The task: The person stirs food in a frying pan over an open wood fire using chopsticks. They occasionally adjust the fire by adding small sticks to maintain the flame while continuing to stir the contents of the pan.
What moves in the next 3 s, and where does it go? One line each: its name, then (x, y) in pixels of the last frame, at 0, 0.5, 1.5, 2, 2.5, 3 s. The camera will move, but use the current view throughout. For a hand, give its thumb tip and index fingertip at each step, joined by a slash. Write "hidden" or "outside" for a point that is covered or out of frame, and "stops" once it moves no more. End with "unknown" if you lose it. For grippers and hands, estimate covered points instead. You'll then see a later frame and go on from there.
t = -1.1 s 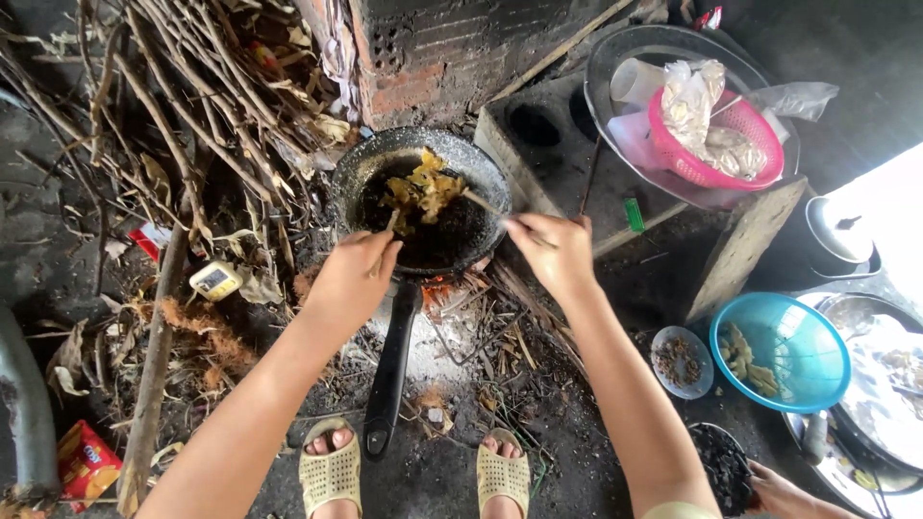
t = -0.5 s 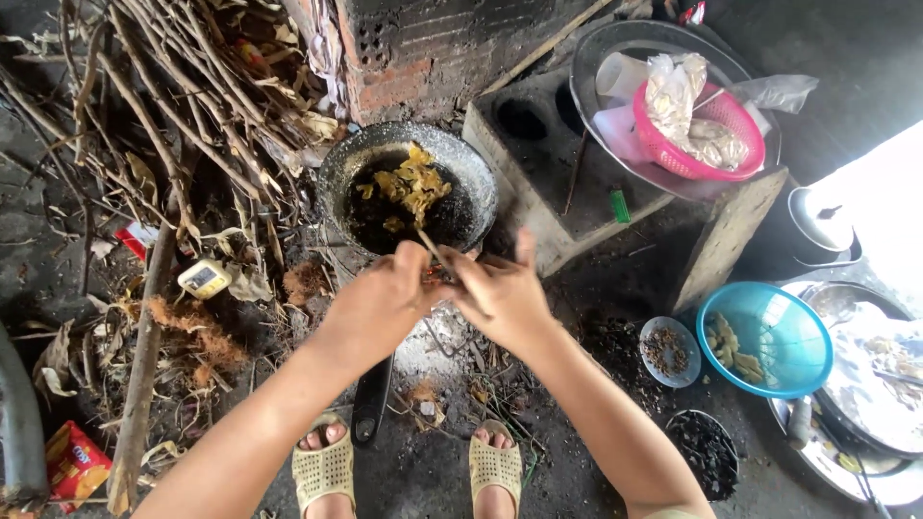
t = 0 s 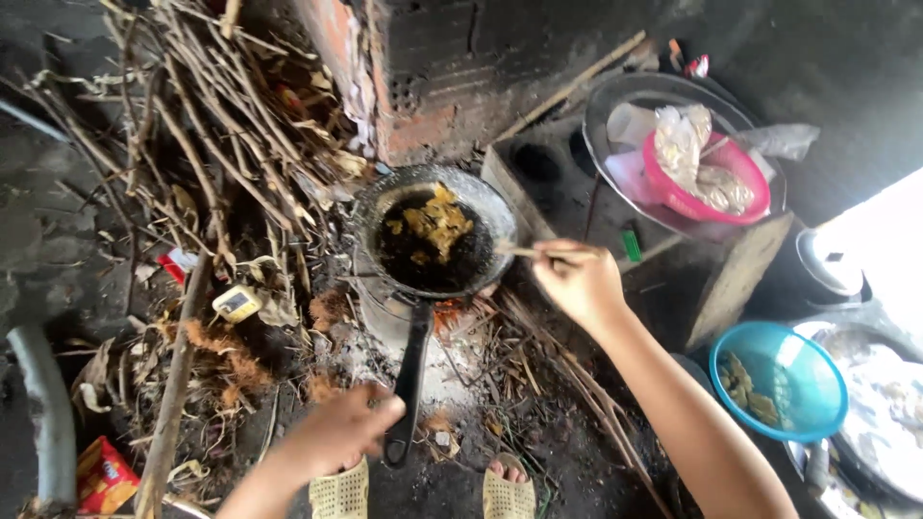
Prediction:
wooden chopstick: (539, 252) (479, 252) (490, 260) (464, 248) (424, 219) (461, 211)
wooden chopstick: (539, 255) (476, 259) (484, 265) (461, 251) (421, 222) (458, 214)
yellow fried food pieces: (436, 222) (406, 234) (429, 220) (429, 220) (415, 214) (419, 226)
left hand: (402, 392)/(380, 387) (424, 395)/(423, 390) (422, 395)/(411, 381) (414, 396)/(406, 397) (411, 396)/(404, 391) (402, 384)/(401, 392)
right hand: (535, 260)/(529, 249) (472, 253)/(465, 257) (488, 265)/(482, 270) (469, 260)/(465, 263) (441, 231)/(428, 221) (460, 220)/(454, 226)

